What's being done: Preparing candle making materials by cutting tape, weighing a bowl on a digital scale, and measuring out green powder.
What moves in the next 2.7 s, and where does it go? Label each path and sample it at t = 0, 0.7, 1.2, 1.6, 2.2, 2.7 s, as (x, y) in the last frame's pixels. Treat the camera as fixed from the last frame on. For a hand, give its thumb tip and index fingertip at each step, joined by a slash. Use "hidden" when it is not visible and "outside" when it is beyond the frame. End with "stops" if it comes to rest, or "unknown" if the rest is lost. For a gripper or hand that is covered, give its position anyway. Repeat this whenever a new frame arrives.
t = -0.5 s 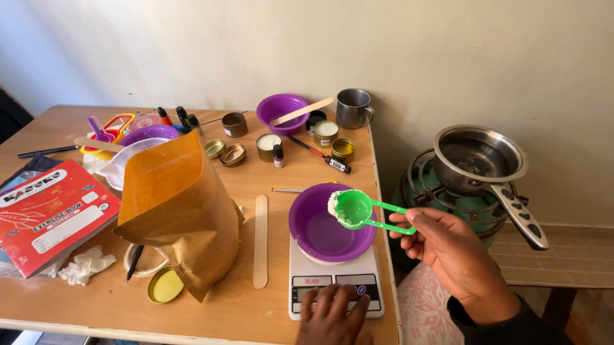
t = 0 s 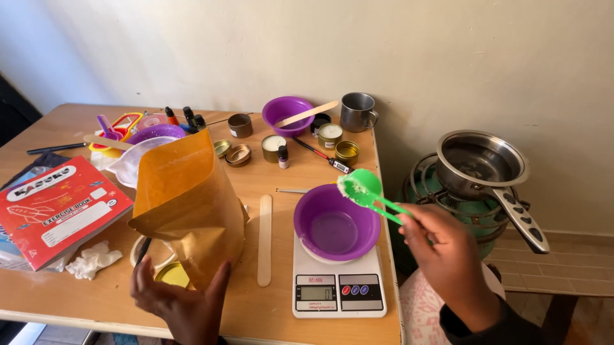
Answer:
green plastic measuring scoop: (370, 194) (346, 208) (350, 204) (361, 195) (360, 220) (307, 233)
brown paper pouch: (190, 209) (195, 209) (260, 232) (256, 232) (266, 244) (270, 249)
left hand: (228, 261)/(150, 259) (231, 263)/(202, 272) (221, 267)/(201, 251) (217, 273)/(198, 251) (225, 269)/(206, 255) (225, 269)/(207, 257)
right hand: (404, 223)/(396, 208) (376, 247)/(367, 229) (380, 243)/(373, 224) (393, 230)/(388, 214) (437, 243)/(420, 232) (342, 254)/(330, 236)

